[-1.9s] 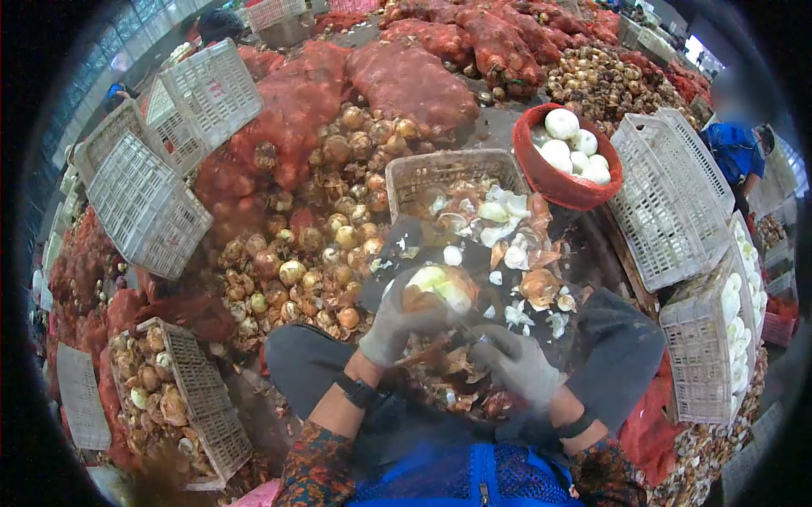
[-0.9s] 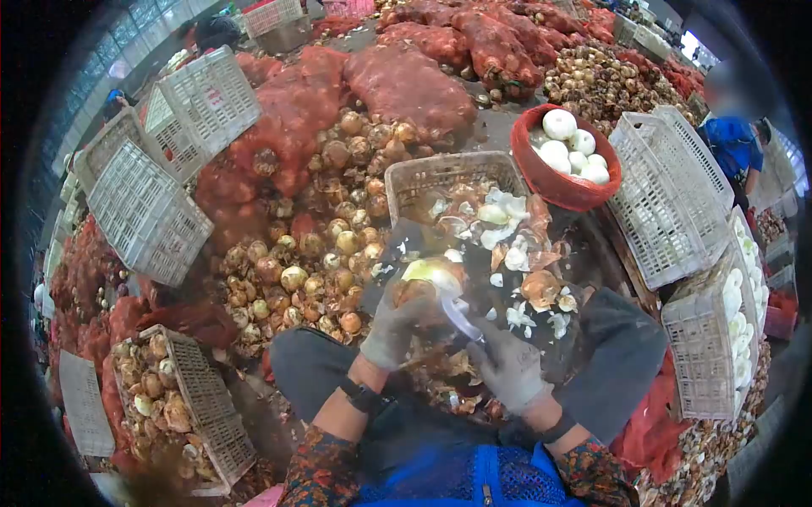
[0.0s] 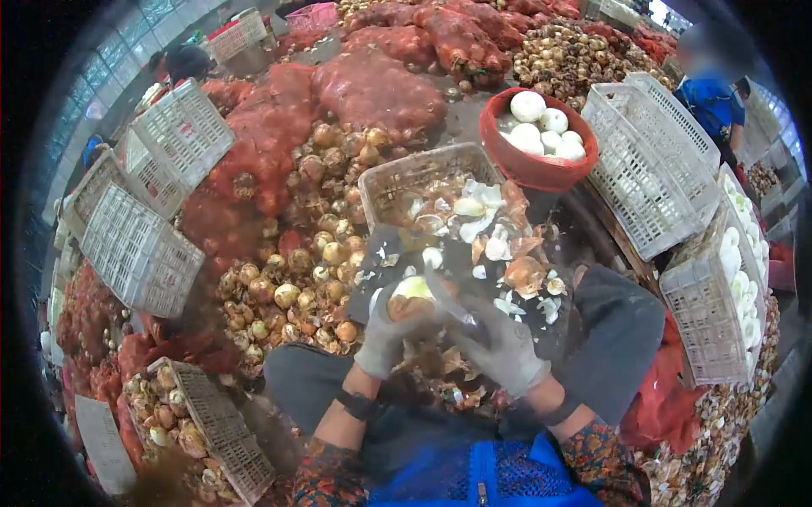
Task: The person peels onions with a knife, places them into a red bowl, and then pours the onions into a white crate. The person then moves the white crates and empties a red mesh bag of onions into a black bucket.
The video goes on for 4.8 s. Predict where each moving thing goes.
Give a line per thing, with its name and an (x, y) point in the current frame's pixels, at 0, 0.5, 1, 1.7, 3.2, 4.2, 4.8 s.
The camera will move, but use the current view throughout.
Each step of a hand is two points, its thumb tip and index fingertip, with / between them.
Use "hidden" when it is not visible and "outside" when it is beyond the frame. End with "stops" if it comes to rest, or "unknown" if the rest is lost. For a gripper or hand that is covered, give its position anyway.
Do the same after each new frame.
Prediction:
large onion: (417, 303) (433, 316) (419, 301) (423, 306) (401, 292) (410, 291) (418, 307)
small curved knife: (448, 298) (454, 283) (457, 300) (434, 308) (438, 319) (467, 283) (465, 304)
left hand: (421, 315)/(412, 287) (441, 344)/(428, 296) (418, 329)/(418, 314) (418, 334)/(421, 313) (372, 305)/(399, 286) (395, 306)/(414, 288) (417, 331)/(421, 297)
right hand: (458, 339)/(465, 302) (468, 312)/(473, 293) (469, 328)/(479, 288) (454, 339)/(461, 287) (460, 352)/(456, 325) (479, 301)/(452, 304) (477, 331)/(477, 307)

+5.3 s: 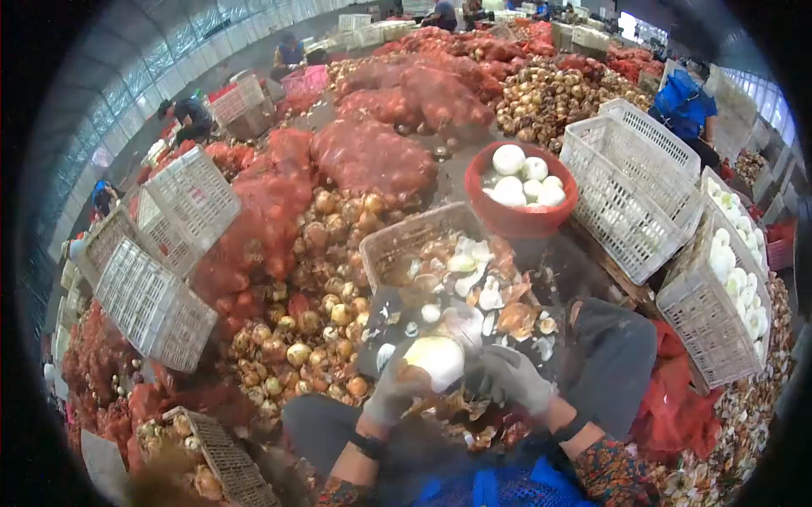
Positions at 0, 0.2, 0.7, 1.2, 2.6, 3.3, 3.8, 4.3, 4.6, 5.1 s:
large onion: (433, 364) (427, 356) (447, 372) (439, 363) (401, 339) (440, 352) (458, 369) (444, 353) (444, 360) (448, 371)
small curved knife: (467, 352) (469, 345) hidden hidden (435, 351) (463, 359) (479, 371) (467, 355) (492, 325) hidden
left hand: (427, 382)/(428, 344) (419, 375)/(427, 361) (441, 391)/(446, 345) (427, 371)/(439, 342) (386, 346)/(400, 324) (417, 361)/(439, 334) (447, 381)/(462, 346) (443, 362)/(442, 329) (443, 376)/(439, 334) (460, 397)/(442, 340)
right hand: (486, 363)/(478, 357) (489, 365)/(481, 352) (475, 341)/(471, 333) (485, 320)/(471, 313) (447, 373)/(443, 358) (487, 379)/(478, 355) (504, 390)/(495, 367) (479, 376)/(477, 344) (498, 339)/(490, 330) (473, 351)/(472, 339)

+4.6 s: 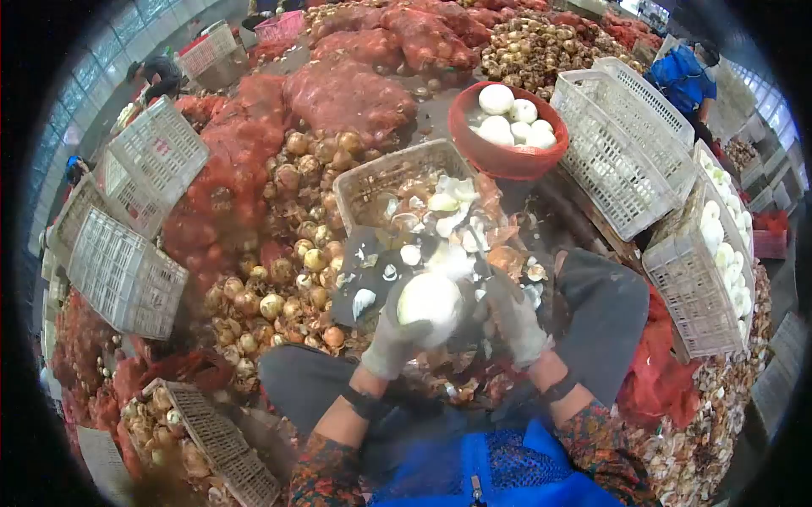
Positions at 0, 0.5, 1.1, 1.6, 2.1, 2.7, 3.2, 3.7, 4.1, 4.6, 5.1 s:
large onion: (429, 308) (434, 320) (422, 312) (428, 313) (401, 302) (402, 302) (419, 311) (419, 320) (430, 322) (433, 325) (416, 315)
small curved knife: (481, 269) hidden hidden (449, 272) (447, 336) (441, 315) (464, 324) (452, 319) (482, 276) (461, 301) (454, 323)
left hand: (429, 326)/(422, 278) (448, 350)/(426, 285) (429, 344)/(413, 277) (424, 334)/(428, 285) (394, 315)/(395, 281) (403, 315)/(399, 280) (424, 326)/(418, 283) (437, 341)/(413, 288) (443, 350)/(419, 283) (447, 351)/(422, 288) (433, 346)/(400, 278)
right hand: (489, 285)/(478, 275) (461, 297)/(458, 284) (473, 284)/(464, 282) (448, 305)/(458, 277) (462, 361)/(458, 337) (456, 326)/(448, 327) (488, 339)/(477, 338) (477, 336)/(471, 333) (494, 295)/(476, 301) (463, 320)/(462, 298) (479, 350)/(472, 339)

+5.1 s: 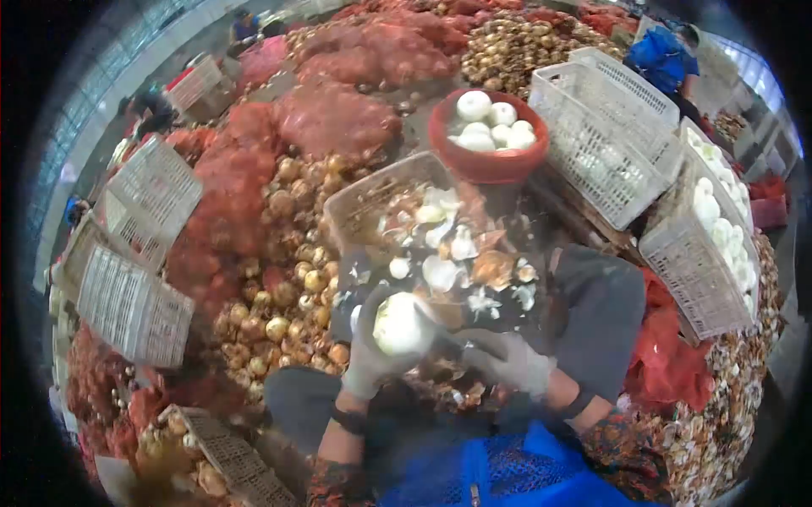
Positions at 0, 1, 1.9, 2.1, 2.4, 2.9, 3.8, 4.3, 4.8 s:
large onion: (403, 324) (406, 328) (439, 351) (438, 338) (427, 321) (412, 320) (367, 299) (370, 301) (390, 308)
small curved knife: (441, 330) (442, 313) (448, 282) (449, 276) (450, 266) (473, 252) (400, 331) (407, 318) (444, 278)
left hand: (422, 353)/(385, 291) (425, 358)/(392, 295) (450, 386)/(431, 306) (445, 369)/(413, 292) (434, 339)/(416, 297) (408, 334)/(411, 293) (338, 303)/(363, 283) (343, 305)/(371, 283) (375, 315)/(389, 295)
right hand: (466, 354)/(462, 344) (471, 327)/(453, 342) (445, 337)/(442, 311) (461, 306)/(450, 299) (450, 302)/(462, 289) (469, 287)/(484, 267) (423, 358)/(419, 331) (423, 341)/(423, 321) (456, 297)/(443, 306)

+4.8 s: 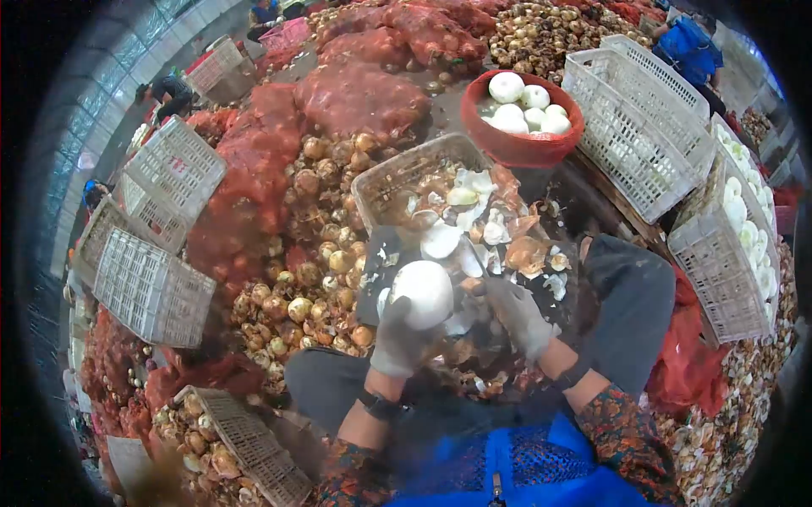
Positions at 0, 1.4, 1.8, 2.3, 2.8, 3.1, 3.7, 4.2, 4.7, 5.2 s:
large onion: (421, 294) (417, 294) (421, 299) (425, 303) (429, 305) (433, 305) (427, 301) stops
small curved knife: (478, 264) (455, 278) (432, 301) (432, 304) (439, 302) (440, 301) (446, 303) (464, 307) (440, 308) (479, 295)
left hand: (405, 301)/(420, 279) (414, 309)/(408, 269) (442, 325)/(409, 270) (422, 322)/(412, 272) (426, 323)/(416, 276) (431, 322)/(424, 276) (417, 313)/(409, 273) (440, 322)/(407, 272) (450, 328)/(405, 278) (450, 322)/(402, 273)
right hand: (490, 285)/(475, 293) (470, 307)/(470, 298) (462, 322)/(460, 322) (467, 331)/(466, 314) (469, 327)/(474, 313) (470, 325)/(476, 312) (476, 324)/(483, 314) (482, 326)/(481, 318) (469, 336)/(473, 324) (502, 310)/(501, 320)

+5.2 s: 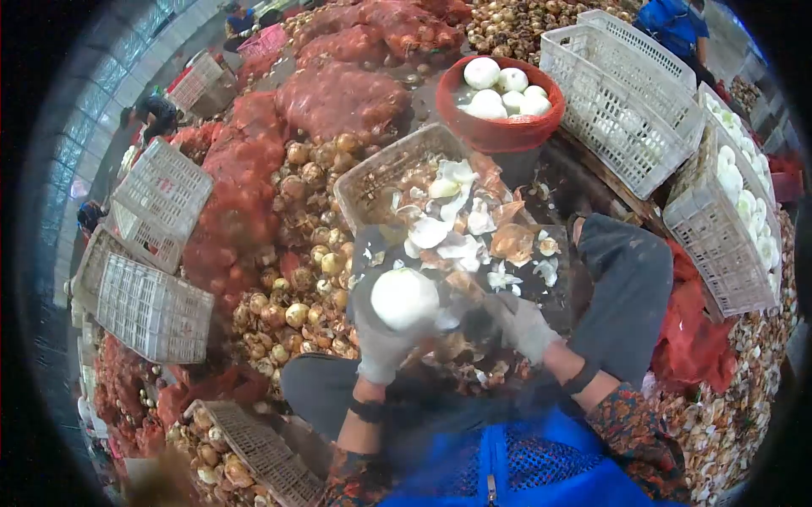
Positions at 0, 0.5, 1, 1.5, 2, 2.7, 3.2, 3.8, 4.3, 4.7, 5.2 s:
large onion: (405, 300) (436, 297) (410, 295) (407, 291) (397, 290) (404, 286) (403, 286) (403, 286) (408, 289) (392, 288) (400, 293)
small curved knife: (464, 288) (461, 276) (439, 286) (415, 296) (424, 287) (421, 291) (425, 285) (409, 294) (416, 299) (416, 306) (428, 296)
left hand: (434, 319)/(381, 274) (463, 324)/(401, 269) (400, 311)/(398, 268) (388, 296)/(406, 271) (385, 295)/(392, 269) (395, 308)/(379, 259) (398, 312)/(401, 265) (435, 310)/(381, 261) (426, 309)/(386, 260) (416, 305)/(369, 264) (428, 307)/(376, 267)
right hand: (488, 302)/(490, 311) (470, 295)/(447, 295) (452, 287)/(449, 275) (441, 326)/(444, 308) (451, 323)/(454, 312) (440, 327)/(443, 297) (445, 320)/(448, 296) (438, 323)/(444, 307) (445, 334)/(448, 312) (439, 332)/(440, 309) (458, 334)/(444, 305)

